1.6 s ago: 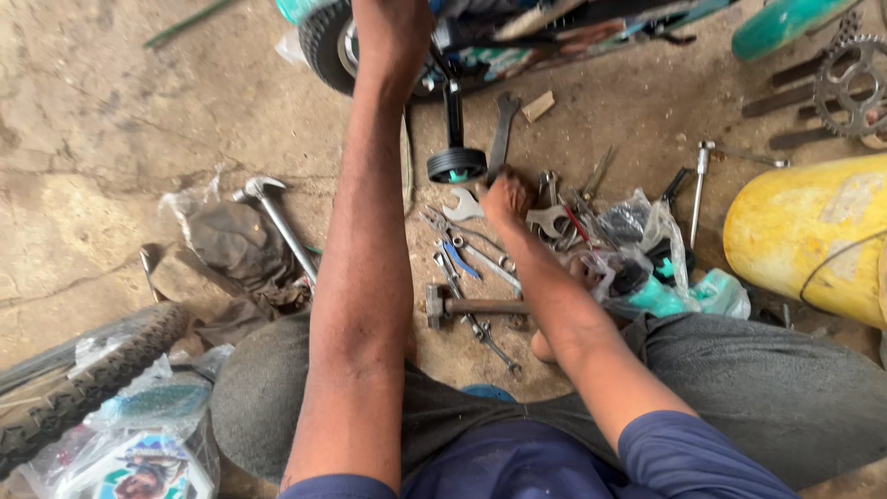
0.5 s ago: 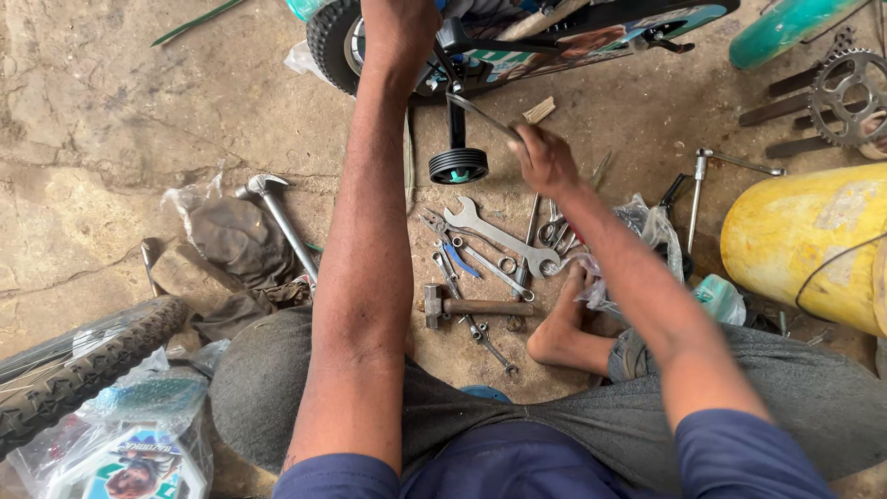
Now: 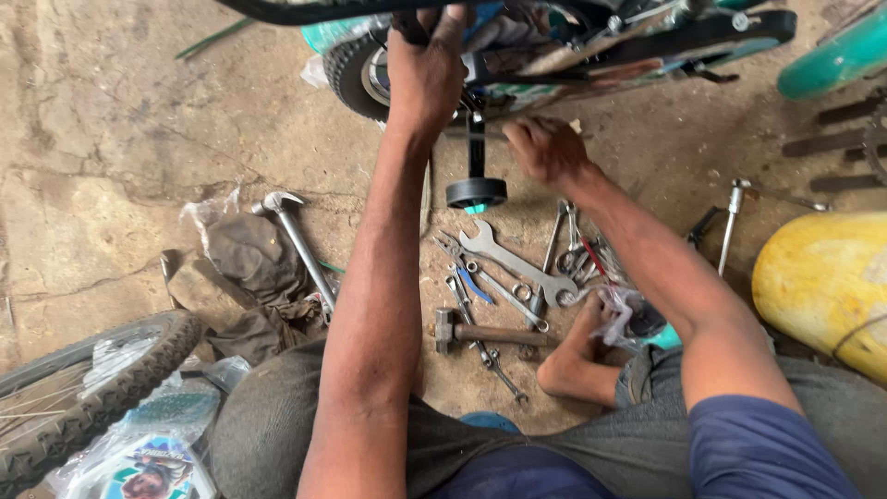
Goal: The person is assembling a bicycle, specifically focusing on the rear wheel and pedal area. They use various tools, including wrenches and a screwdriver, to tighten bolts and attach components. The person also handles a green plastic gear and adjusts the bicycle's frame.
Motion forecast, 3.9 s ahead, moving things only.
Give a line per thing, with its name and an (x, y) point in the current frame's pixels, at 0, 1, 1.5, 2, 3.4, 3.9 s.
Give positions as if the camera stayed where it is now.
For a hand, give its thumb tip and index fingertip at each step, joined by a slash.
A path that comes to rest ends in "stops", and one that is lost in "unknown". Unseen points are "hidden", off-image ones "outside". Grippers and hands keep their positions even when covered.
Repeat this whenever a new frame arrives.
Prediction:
teal children's bicycle with training wheel: (527, 49) (544, 42) (527, 66) (546, 99) (659, 23) (661, 18)
long flat dark steel wrench: (496, 136) (512, 129) (545, 140) (607, 181) (634, 220) (634, 220)
left hand: (458, 2)/(474, 3) (469, 4)/outside outside/(485, 15) (508, 41)/(506, 64) (500, 35)/(503, 25) (495, 32)/(491, 32)
right hand: (510, 130)/(515, 140) (514, 131)/(522, 152) (530, 142)/(535, 142) (678, 190)/(622, 160) outside (600, 227)/(555, 209)

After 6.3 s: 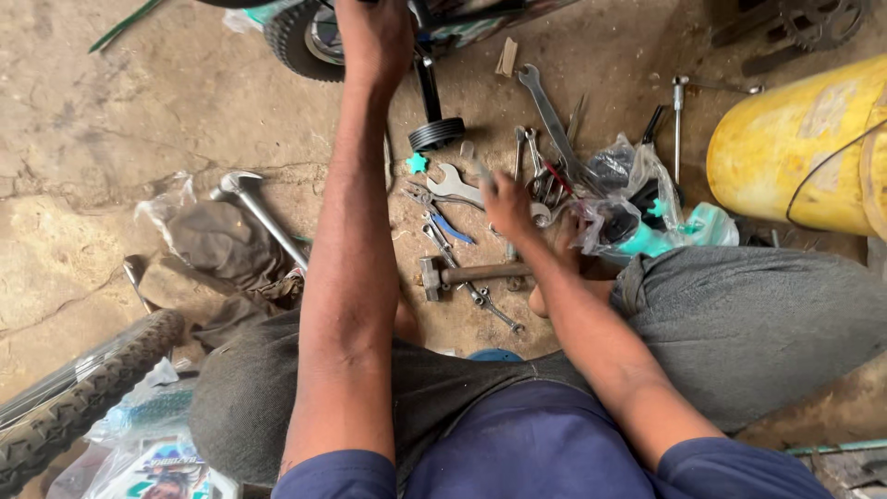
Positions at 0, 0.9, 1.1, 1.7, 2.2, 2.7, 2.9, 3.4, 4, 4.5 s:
teal children's bicycle with training wheel: hidden outside outside (463, 7) (451, 2) outside outside outside outside outside
silver offset ring spanner: (488, 177) (494, 36) (486, 72) (518, 102) (457, 112) (450, 83) (455, 83) (450, 89) (492, 65) (478, 43)
right hand: (483, 180)/(488, 186) (469, 63)/(495, 66) (472, 90)/(478, 92) (506, 112)/(517, 94) (440, 114)/(444, 113) (444, 107)/(450, 94) (439, 102)/(447, 92) (442, 112)/(445, 101) (490, 78)/(482, 75) (475, 49)/(463, 49)

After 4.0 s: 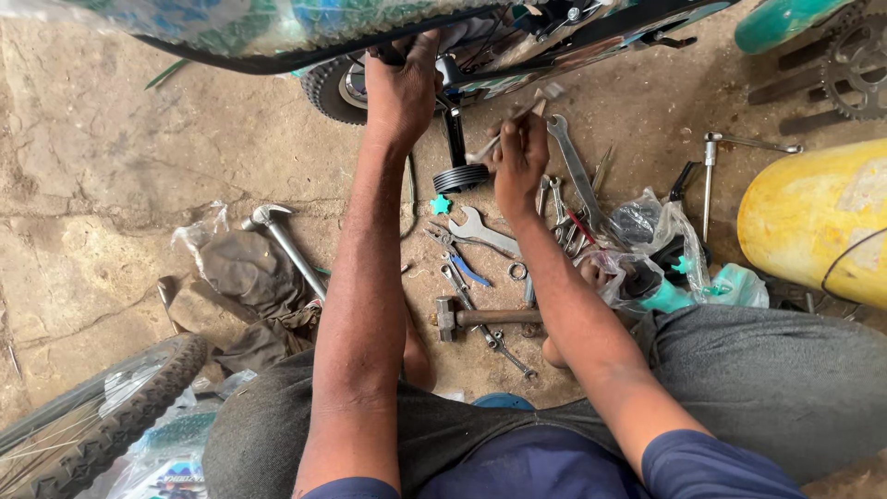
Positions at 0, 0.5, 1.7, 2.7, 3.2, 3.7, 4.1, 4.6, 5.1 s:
teal children's bicycle with training wheel: (492, 35) (491, 39) (475, 40) (471, 37) (484, 41) (484, 42) (480, 43) (478, 47) (478, 38)
silver offset ring spanner: (513, 125) (503, 102) (487, 176) (473, 141) (483, 154) (502, 109) (501, 107) (498, 126) (503, 96)
left hand: (432, 24)/(450, 32) (438, 30)/(452, 44) (429, 35)/(442, 45) (432, 35)/(449, 33) (433, 37)/(445, 52) (430, 39)/(446, 40) (432, 51)/(447, 58) stops
right hand: (509, 125)/(502, 121) (497, 98)/(485, 96) (476, 185)/(478, 168) (461, 140)/(478, 135) (472, 161)/(475, 158) (497, 100)/(486, 103) (513, 104)/(501, 106) (491, 110)/(487, 110) (511, 84)/(514, 78)

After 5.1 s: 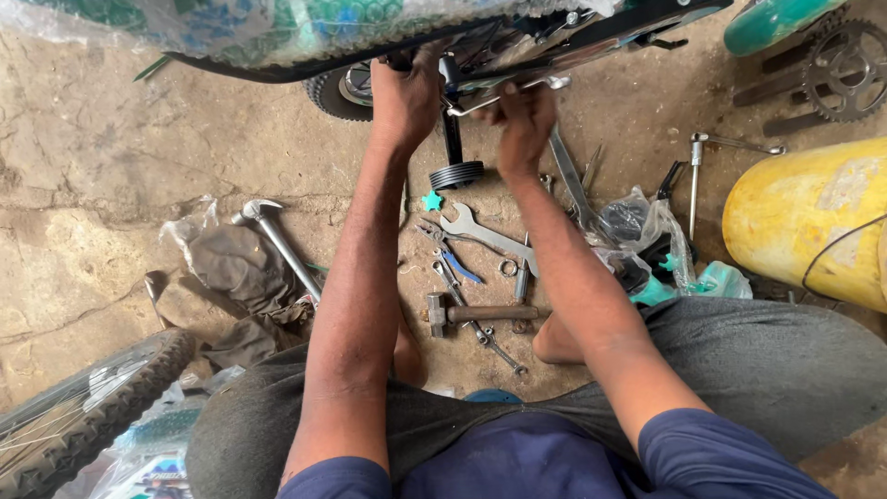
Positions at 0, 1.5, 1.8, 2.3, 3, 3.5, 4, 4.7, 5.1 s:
teal children's bicycle with training wheel: (485, 35) (477, 47) (473, 41) (470, 45) (445, 65) (469, 76) (450, 65) stops
silver offset ring spanner: (507, 94) (516, 127) (504, 106) (489, 146) (527, 127) (516, 177) (519, 133) (519, 164) (526, 138)
left hand: (436, 43)/(450, 59) (427, 47)/(430, 43) (415, 50)/(423, 75) (411, 70)/(419, 98) (416, 119)/(430, 132) (417, 96)/(423, 119) (431, 103)/(438, 116) (431, 105)/(439, 114) (425, 101)/(435, 110)
right hand: (515, 82)/(519, 76) (472, 121)/(487, 113) (484, 126)/(490, 121) (458, 145)/(470, 143) (478, 147)/(492, 136) (469, 159)/(488, 153) (492, 138)/(492, 129) (490, 150)/(499, 142) (486, 133)/(502, 137)

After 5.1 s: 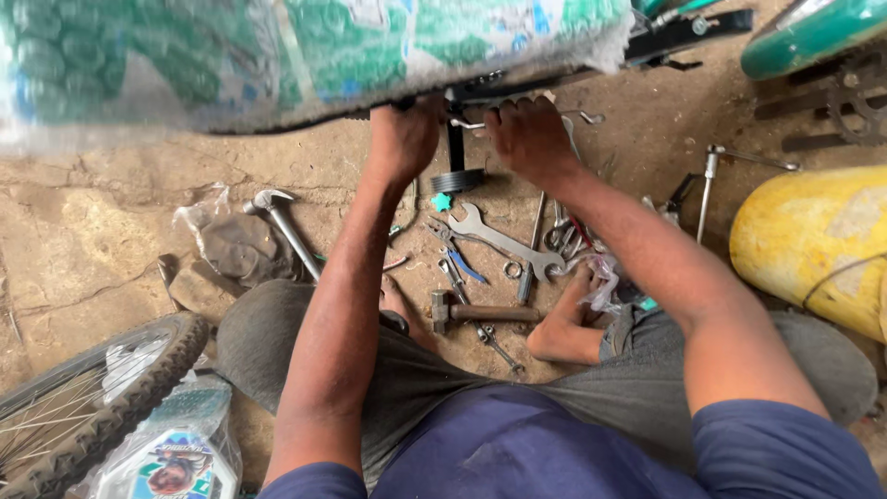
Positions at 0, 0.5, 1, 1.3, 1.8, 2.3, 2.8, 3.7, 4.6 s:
teal children's bicycle with training wheel: (464, 53) (463, 50) (458, 63) (443, 66) (447, 60) (468, 64) (505, 79) (483, 61) (462, 66)
silver offset ring spanner: (527, 121) (502, 144) (557, 215) (557, 215) (557, 215) (573, 210) (567, 216) (522, 131) (523, 138)
left hand: (433, 86)/(442, 96) (427, 75)/(433, 96) (436, 91)/(444, 98) (438, 96)/(440, 98) (438, 91)/(441, 93) (432, 77)/(439, 94) (443, 83)/(432, 68) (429, 73)/(436, 109) (437, 118)/(423, 108)
right hand: (493, 122)/(509, 127) (480, 139)/(497, 139) (354, 213)/(345, 210) (381, 169)/(379, 165) (391, 188)/(397, 180) (560, 241)/(544, 229) (526, 191)/(524, 188) (489, 126)/(497, 119) (486, 138)/(497, 135)

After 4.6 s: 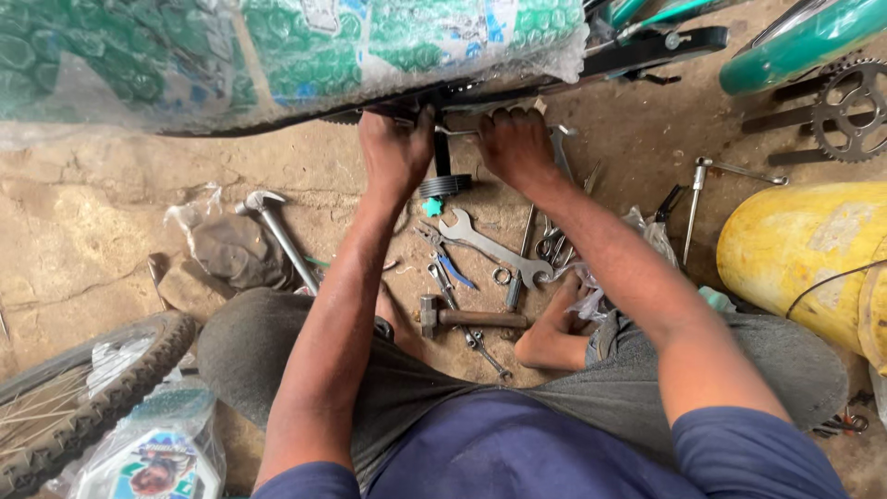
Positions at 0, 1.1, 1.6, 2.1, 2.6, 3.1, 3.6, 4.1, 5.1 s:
teal children's bicycle with training wheel: (457, 58) (447, 77) (433, 63) (435, 67) (443, 73) (431, 67) (454, 62) (439, 68) (445, 60)
silver offset ring spanner: (506, 132) (500, 183) (486, 125) (477, 147) (499, 158) (505, 149) (510, 141) (505, 138) (495, 133)
left hand: (429, 109)/(416, 97) (430, 149)/(414, 122) (430, 138)/(417, 123) (437, 148)/(420, 118) (437, 147)/(425, 127) (441, 158)/(427, 132) (441, 135)/(429, 111) (436, 131)/(423, 112) (434, 134)/(420, 110)
right hand: (480, 133)/(491, 131) (478, 155)/(483, 151) (496, 140)/(501, 136) (464, 161)/(479, 151) (522, 148)/(519, 138) (487, 145)/(489, 132) (529, 148)/(533, 139) (528, 138)/(529, 125) (529, 126)/(530, 121)

